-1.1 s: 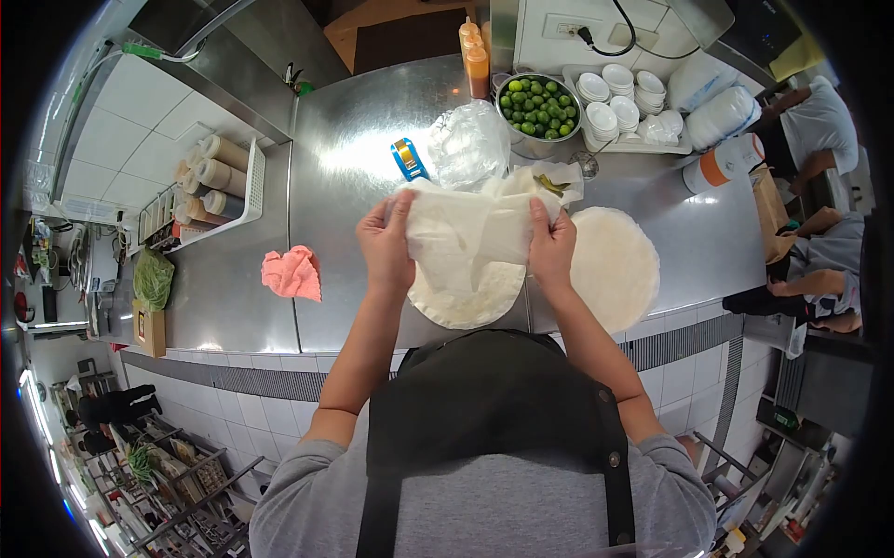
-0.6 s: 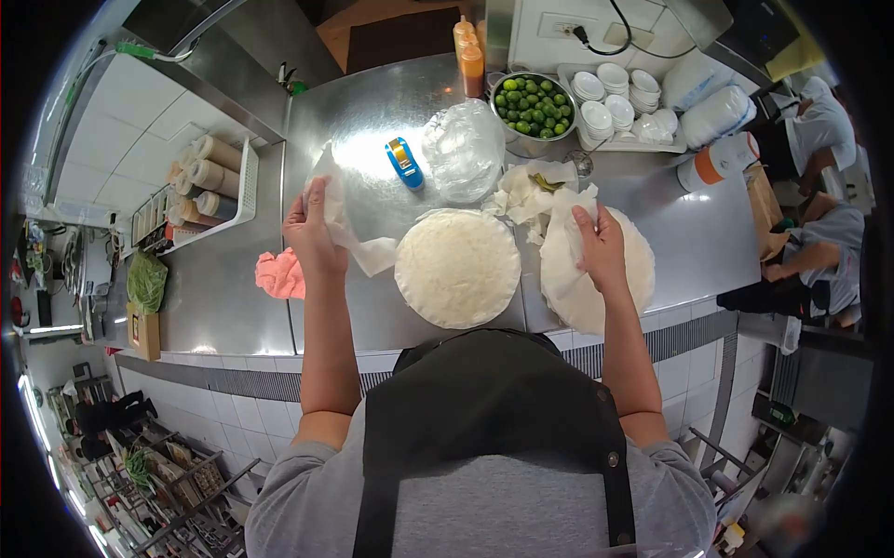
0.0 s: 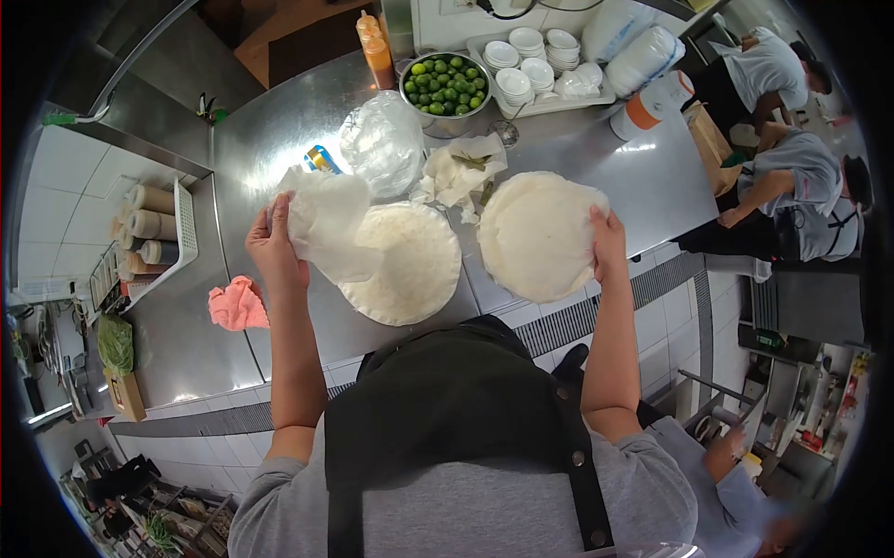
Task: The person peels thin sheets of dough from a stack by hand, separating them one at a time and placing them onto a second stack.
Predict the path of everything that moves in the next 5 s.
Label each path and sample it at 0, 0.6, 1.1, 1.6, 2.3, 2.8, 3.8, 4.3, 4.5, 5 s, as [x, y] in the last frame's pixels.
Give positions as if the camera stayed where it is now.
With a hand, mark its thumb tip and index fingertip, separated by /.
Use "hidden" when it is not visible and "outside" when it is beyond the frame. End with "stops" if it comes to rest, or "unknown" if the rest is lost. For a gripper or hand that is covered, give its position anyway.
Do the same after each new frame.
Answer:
thin round dough sheet: [542, 234] [539, 234] [528, 229] [542, 236] [560, 247] hidden hidden hidden hidden hidden
thin round dough sheet: [330, 222] [359, 216] [358, 224] [389, 252] [588, 165] [546, 218] [541, 235] stops
left hand: [281, 199]/[290, 194] [323, 191]/[331, 186] [334, 187]/[341, 182] [384, 205]/[390, 202] [540, 164]/[547, 150] [511, 253]/[516, 249] [460, 288]/[464, 280] [352, 288]/[333, 270] [347, 282]/[329, 267] [369, 282]/[362, 268]
right hand: [595, 202]/[586, 202] [552, 253]/[570, 203] [553, 255]/[585, 197] [562, 279]/[592, 229] [639, 197]/[631, 168] [579, 277]/[573, 267] [521, 226]/[561, 191] [482, 227]/[524, 189] [417, 260]/[438, 207] [379, 287]/[381, 270]

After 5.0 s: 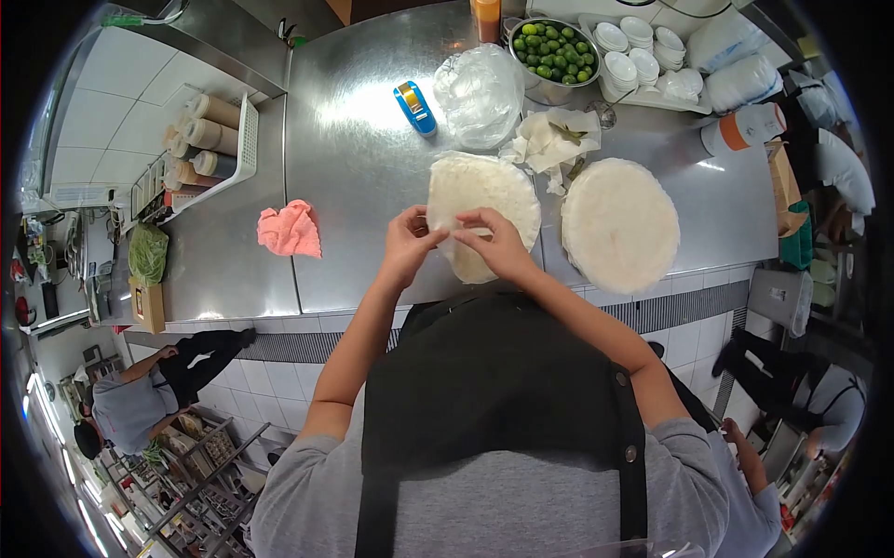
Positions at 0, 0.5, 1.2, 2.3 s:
left hand: [446, 230]/[440, 213] [485, 227]/[477, 208] [475, 211]/[465, 207] [452, 204]/[455, 196]
right hand: [457, 236]/[461, 219] [489, 212]/[485, 213] [474, 217]/[476, 219] [507, 184]/[521, 183]

